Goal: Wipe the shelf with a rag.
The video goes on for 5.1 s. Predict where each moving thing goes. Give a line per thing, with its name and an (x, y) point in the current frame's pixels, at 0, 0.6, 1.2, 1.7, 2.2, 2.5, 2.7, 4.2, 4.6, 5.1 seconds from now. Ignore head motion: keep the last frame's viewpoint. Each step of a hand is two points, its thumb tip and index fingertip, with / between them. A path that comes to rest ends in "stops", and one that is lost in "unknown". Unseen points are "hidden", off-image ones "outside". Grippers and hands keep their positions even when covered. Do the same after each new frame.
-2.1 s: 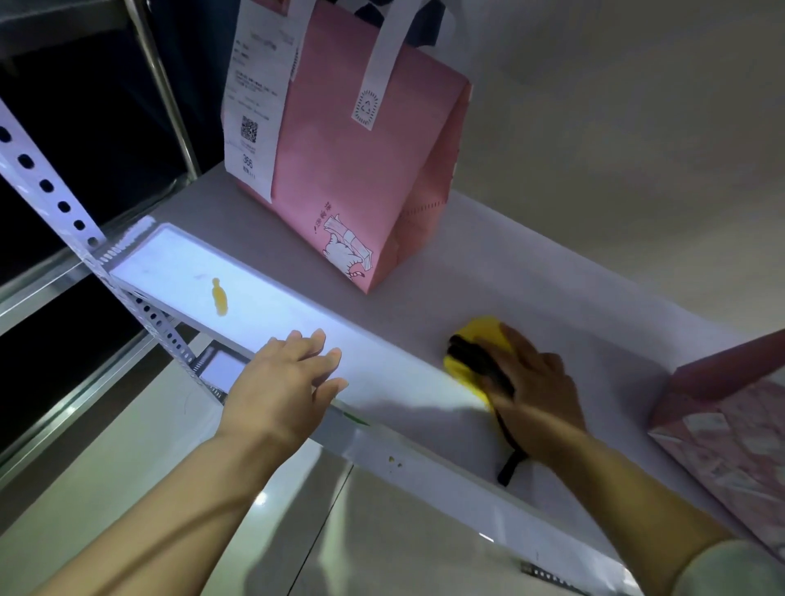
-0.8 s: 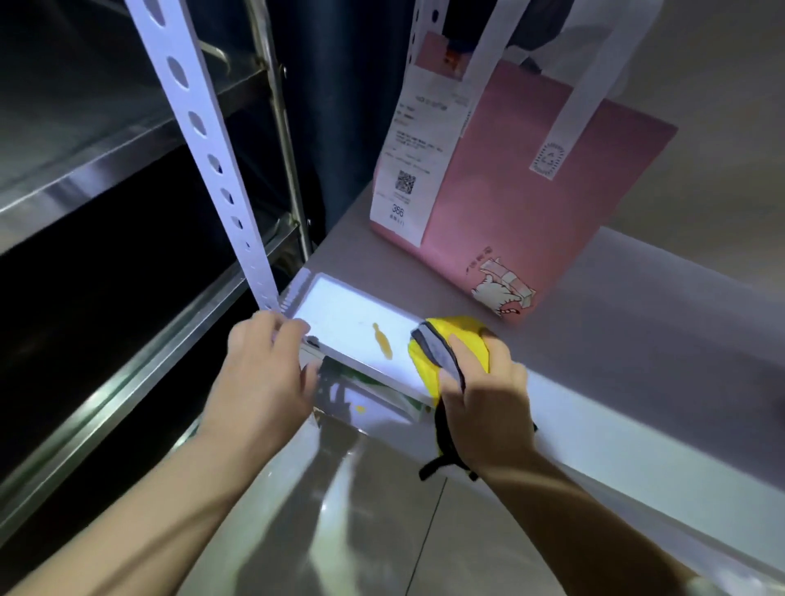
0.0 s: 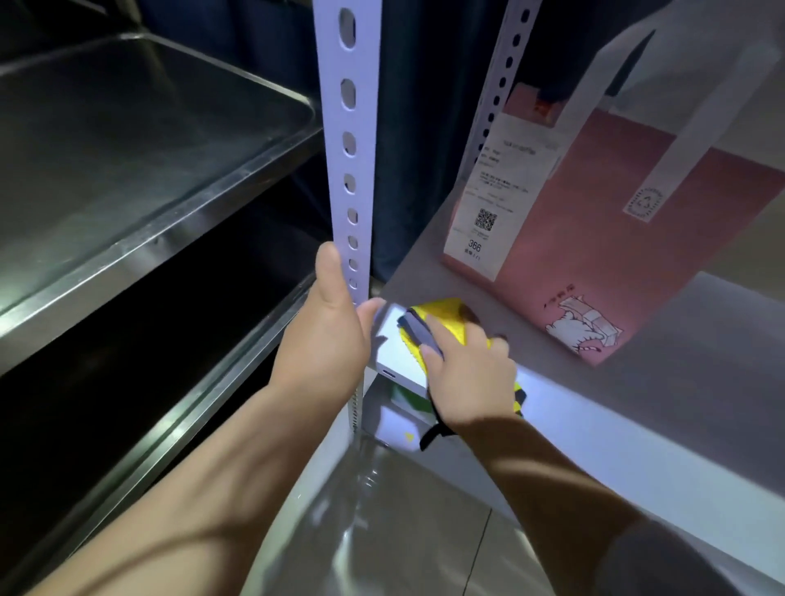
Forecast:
yellow rag with black trim: (442, 338) (450, 342) (574, 483) outside outside outside outside outside (766, 593) (779, 556)
left hand: (377, 297)/(356, 272) (374, 296)/(348, 255) (418, 449)/(397, 403) outside/(561, 590) outside outside outside outside/(678, 585) (674, 595)/(671, 585) (679, 595)/(676, 580)
right hand: (429, 340)/(429, 309) (434, 345)/(440, 320) (586, 485)/(565, 442) outside outside outside outside outside (773, 593)/(767, 570) (762, 546)/(769, 530)

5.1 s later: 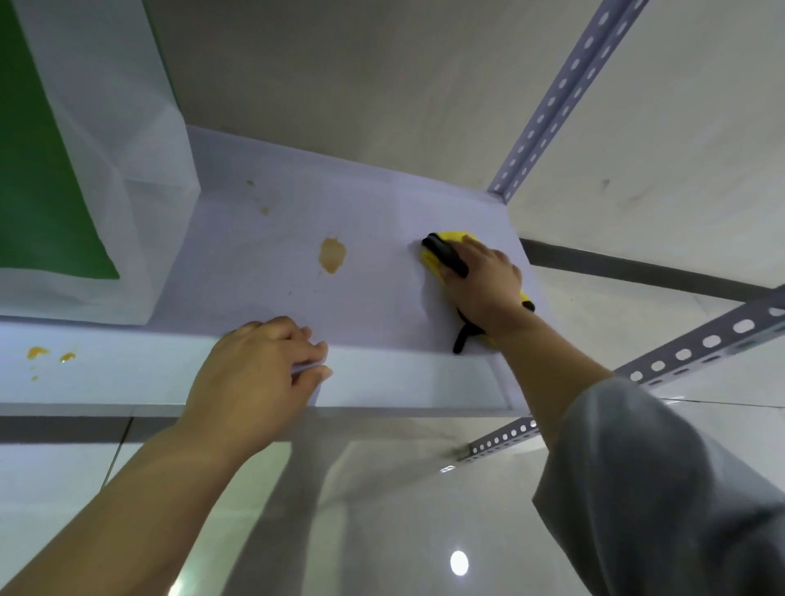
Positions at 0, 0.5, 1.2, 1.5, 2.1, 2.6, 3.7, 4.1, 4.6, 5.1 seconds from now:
yellow rag with black trim: (456, 264) (462, 273) (366, 231) (320, 291) (336, 308) (270, 261) (286, 224) (339, 323) (280, 311) (97, 359)
green pizza bag with receipt marked 14: (76, 166) (76, 166) (76, 166) (76, 166) (76, 166) (76, 166) (76, 166) (76, 166) (76, 166) outside
left hand: (322, 371)/(321, 352) (319, 367)/(314, 350) (309, 365)/(252, 319) (306, 365)/(252, 315) (272, 368)/(241, 326) (249, 367)/(232, 366) (248, 369)/(232, 358) (226, 397)/(224, 388) (10, 290)/outside outside
right hand: (434, 256)/(443, 242) (441, 259)/(454, 246) (344, 217)/(353, 197) (314, 307)/(295, 273) (332, 329)/(315, 294) (270, 273)/(249, 251) (279, 231)/(271, 202) (347, 333)/(324, 303) (282, 309)/(252, 273) (107, 351)/(29, 254)

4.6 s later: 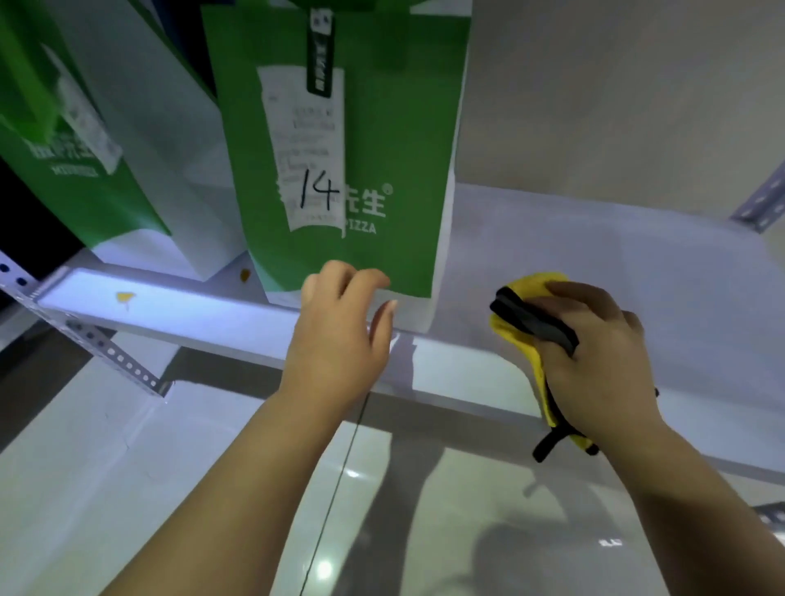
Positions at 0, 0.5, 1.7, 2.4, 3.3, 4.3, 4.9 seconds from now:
yellow rag with black trim: (542, 334) (463, 355) (611, 358) (684, 401) (411, 316) (356, 344) (319, 333)
green pizza bag with receipt marked 14: (337, 166) (359, 171) (553, 161) (640, 169) (538, 230) stops
left hand: (389, 304)/(381, 280) (306, 269)/(274, 251) (451, 268)/(449, 272) (566, 298)/(567, 293) (306, 361)/(312, 347) (290, 353)/(304, 343) (219, 341)/(218, 326)
right hand: (543, 333)/(520, 300) (455, 350)/(445, 282) (595, 331)/(600, 281) (673, 394)/(677, 353) (414, 307)/(406, 285) (362, 352)/(344, 319) (318, 338)/(300, 305)

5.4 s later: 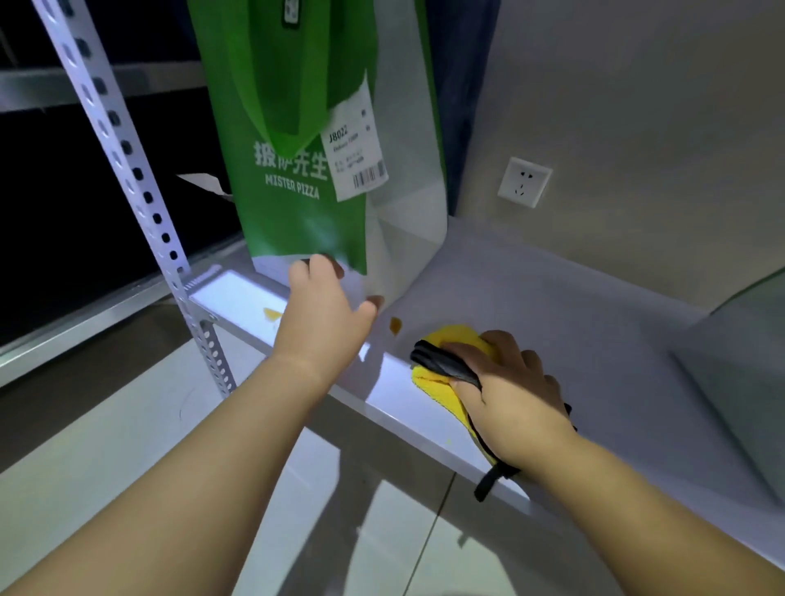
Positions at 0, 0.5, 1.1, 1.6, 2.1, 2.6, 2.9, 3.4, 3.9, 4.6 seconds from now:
yellow rag with black trim: (454, 371) (469, 341) (466, 345) (386, 335) (385, 352) (326, 339) (262, 312) (273, 315) (298, 330) (600, 457)
green pizza bag with barcode label J8022: (331, 141) (382, 131) (388, 148) stops
left hand: (378, 290)/(339, 271) (391, 250)/(376, 236) (385, 309)/(373, 282) (345, 409)/(348, 385) (346, 413)/(352, 373) (202, 284)/(151, 232) (174, 220)/(95, 149) (169, 222)/(79, 148) (207, 272)/(139, 211) (438, 403)/(434, 377)
right hand: (461, 374)/(444, 340) (468, 343)/(461, 317) (469, 344)/(460, 320) (381, 336)/(367, 318) (388, 356)/(364, 326) (328, 343)/(306, 313) (266, 314)/(241, 281) (282, 315)/(244, 295) (302, 334)/(274, 308) (610, 469)/(591, 424)

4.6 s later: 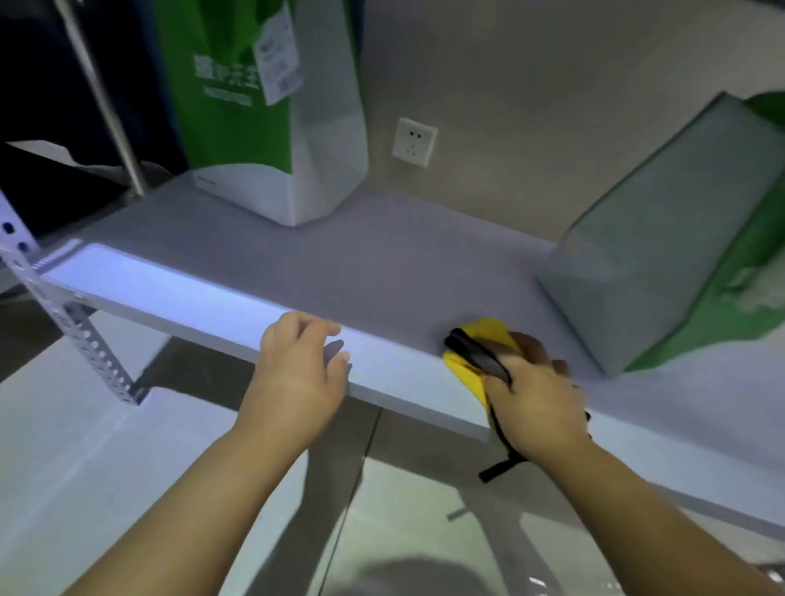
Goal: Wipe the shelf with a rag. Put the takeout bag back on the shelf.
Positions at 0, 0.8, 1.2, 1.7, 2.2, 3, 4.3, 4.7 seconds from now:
yellow rag with black trim: (483, 364) (550, 428) (549, 444) (606, 495) outside hidden hidden hidden
left hand: (341, 340)/(337, 319) (429, 417)/(422, 401) (562, 382)/(531, 394) (648, 509)/(687, 470) outside unknown
right hand: (491, 371)/(475, 339) (572, 422)/(550, 371) (582, 492)/(575, 417) (665, 513)/(654, 422) outside unknown

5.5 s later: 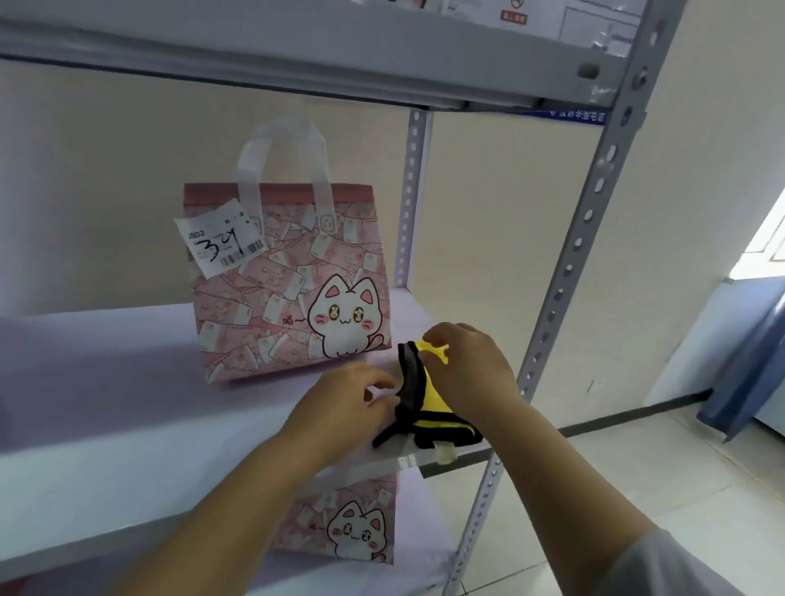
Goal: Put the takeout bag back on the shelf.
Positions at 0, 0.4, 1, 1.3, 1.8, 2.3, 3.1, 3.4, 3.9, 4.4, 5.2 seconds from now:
yellow rag with black trim: (429, 399) (417, 412) (417, 412) (417, 412) hidden hidden hidden hidden hidden hidden hidden
left hand: (396, 392)/(400, 380) (316, 343)/(316, 334) outside unknown
right hand: (424, 343)/(423, 329) (364, 304)/(358, 299) outside unknown

